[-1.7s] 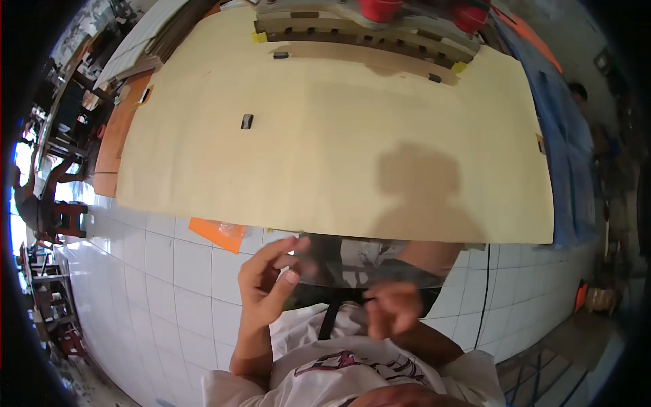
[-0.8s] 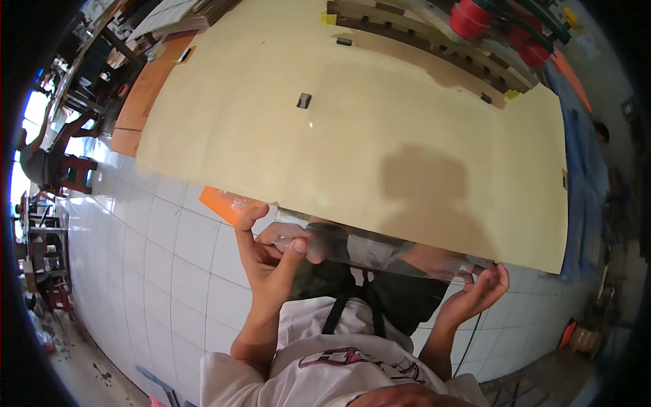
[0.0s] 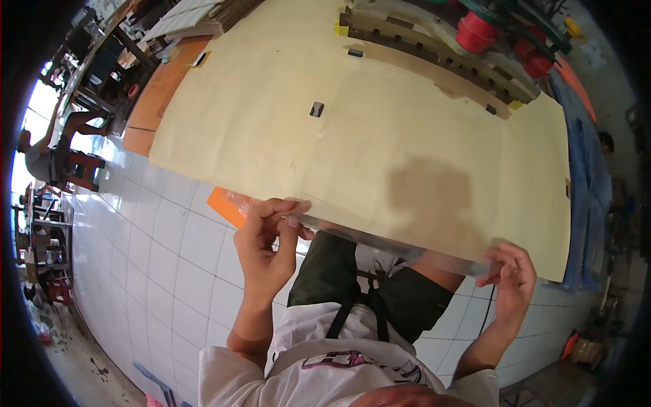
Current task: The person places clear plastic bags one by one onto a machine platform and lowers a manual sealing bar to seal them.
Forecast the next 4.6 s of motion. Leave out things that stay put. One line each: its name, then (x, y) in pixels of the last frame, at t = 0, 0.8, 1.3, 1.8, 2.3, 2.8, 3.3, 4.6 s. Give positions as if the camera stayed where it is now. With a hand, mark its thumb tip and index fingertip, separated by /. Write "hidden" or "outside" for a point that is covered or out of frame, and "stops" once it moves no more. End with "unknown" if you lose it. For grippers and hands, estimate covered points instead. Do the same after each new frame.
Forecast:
stiff clear plastic sheet: (392, 234) (407, 162) (404, 160) (406, 161) (403, 161) (409, 156) stops
left hand: (291, 220)/(285, 202) (332, 68)/(332, 68) (342, 84)/(345, 72) (343, 82)/(347, 70) (337, 83)/(342, 69) stops
right hand: (510, 266)/(503, 244) (502, 159)/(493, 146) (499, 158)/(498, 146) (499, 151)/(499, 142) (496, 152)/(498, 144) (492, 150)/(496, 140) (480, 158)/(488, 139) (480, 162)/(488, 132)

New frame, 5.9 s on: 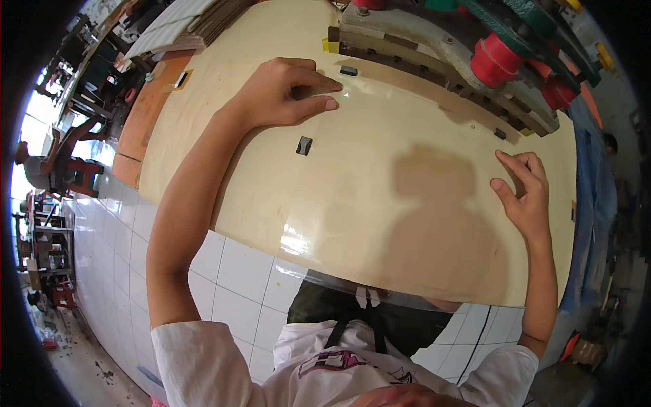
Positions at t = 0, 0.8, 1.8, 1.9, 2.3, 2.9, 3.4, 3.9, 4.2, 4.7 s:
stiff clear plastic sheet: (400, 196) (400, 195) (400, 196) (400, 196) (401, 196) (402, 193) (403, 191) (407, 190) (408, 191) (413, 183)
left hand: (330, 107)/(336, 89) (329, 105)/(335, 87) (329, 106)/(334, 88) (329, 106)/(334, 89) (329, 106)/(334, 89) (326, 105)/(331, 86) (326, 105)/(331, 87) (320, 102)/(324, 86) (319, 97)/(317, 89) (315, 89)/(305, 89)
right hand: (494, 182)/(501, 154) (494, 182)/(501, 154) (495, 183)/(501, 156) (495, 182)/(501, 156) (494, 181)/(501, 156) (492, 185)/(499, 158) (491, 184)/(499, 158) (585, 171)/(585, 164) (587, 219)/(595, 214) (580, 253)/(585, 252)

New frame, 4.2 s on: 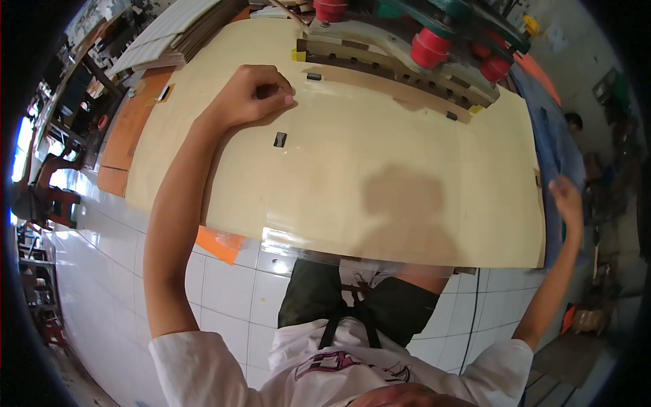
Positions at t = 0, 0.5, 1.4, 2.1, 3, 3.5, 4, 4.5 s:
long thin clear plastic bag: hidden hidden hidden (557, 192) (567, 160) (553, 189) (537, 175) (555, 166)
left hand: (288, 101)/(285, 96) (284, 95)/(275, 96) (257, 101)/(257, 99) (259, 108)/(258, 107) (259, 105)/(262, 98) (560, 164)/(551, 131) (555, 161)/(533, 164) (550, 134)/(547, 130)
right hand: (552, 182)/(560, 177) (554, 219)/(559, 218) (551, 222)/(560, 217) (560, 221)/(560, 224) (594, 145)/(590, 141) (551, 154)/(556, 151) (547, 158)/(549, 152) (567, 146)/(563, 153)

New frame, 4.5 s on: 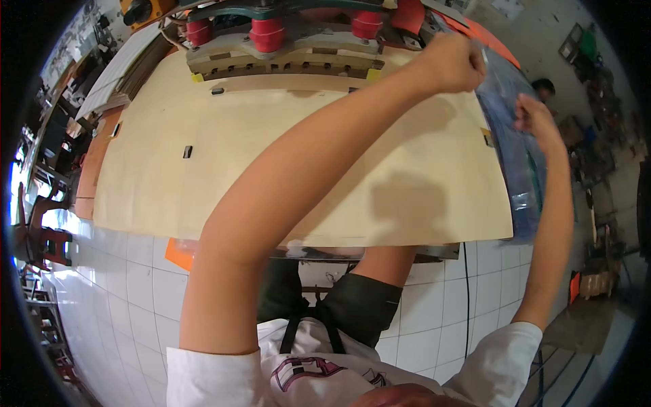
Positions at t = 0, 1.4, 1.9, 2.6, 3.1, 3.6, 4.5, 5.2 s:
long thin clear plastic bag: (503, 117) (477, 66) (281, 252) (292, 228) (275, 271) (254, 321) (207, 305) (270, 196)
left hand: (477, 77)/(474, 74) outside unknown
right hand: (518, 95)/(515, 104) (538, 110)/(539, 119) (536, 112)/(536, 118) (517, 53)/(521, 51) (506, 62)/(519, 62) (342, 358)/(314, 334) (407, 322)/(409, 315) (550, 185)/(549, 187)

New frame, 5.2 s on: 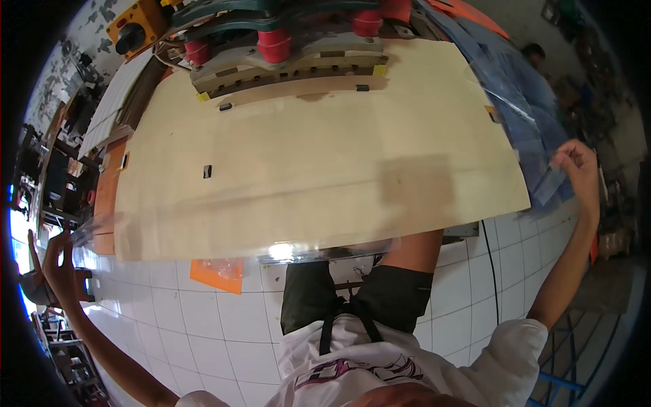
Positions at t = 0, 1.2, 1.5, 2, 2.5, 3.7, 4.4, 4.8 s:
long thin clear plastic bag: (315, 201) (325, 141) (298, 165) (303, 165) (307, 167) (288, 311) (201, 337) (185, 319)
left hand: (65, 242)/(64, 235) (129, 143)/(140, 138) (99, 171)/(103, 167) (83, 186)/(87, 185) (81, 186)/(82, 184) (316, 332)/(299, 298) (87, 315)/(91, 317) unknown
right hand: (558, 155)/(558, 157) (558, 121)/(555, 119) (539, 122)/(535, 122) (501, 123)/(495, 128) (501, 122)/(497, 123) (312, 319)/(289, 307) (317, 339)/(310, 334) (359, 329)/(354, 326)

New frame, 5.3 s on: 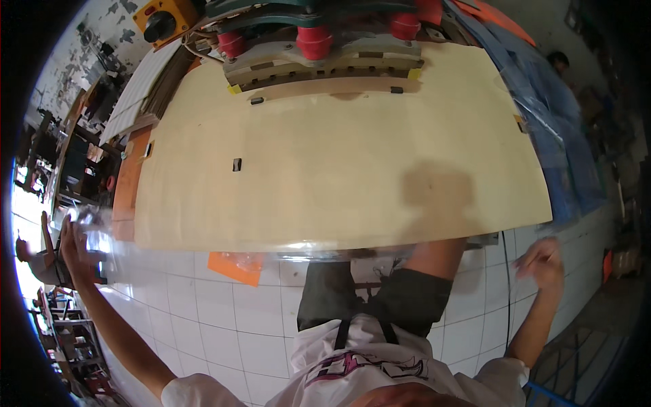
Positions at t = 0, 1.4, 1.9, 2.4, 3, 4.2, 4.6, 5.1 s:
long thin clear plastic bag: (300, 280) (333, 141) (332, 141) (330, 140) (333, 144) (329, 149) (342, 143) (331, 145)
left hand: (72, 227)/(70, 216) (172, 139)/(162, 134) (176, 140)/(162, 134) (175, 141)/(161, 135) (180, 141)/(165, 137) (165, 154)/(161, 153) (161, 153)/(158, 146) (170, 149)/(164, 140)
right hand: (529, 264)/(527, 263) (521, 114)/(520, 117) (524, 118)/(522, 119) (526, 119)/(523, 121) (534, 124)/(533, 125) (519, 123)/(521, 124) (532, 124)/(533, 122) (484, 116)/(492, 101)

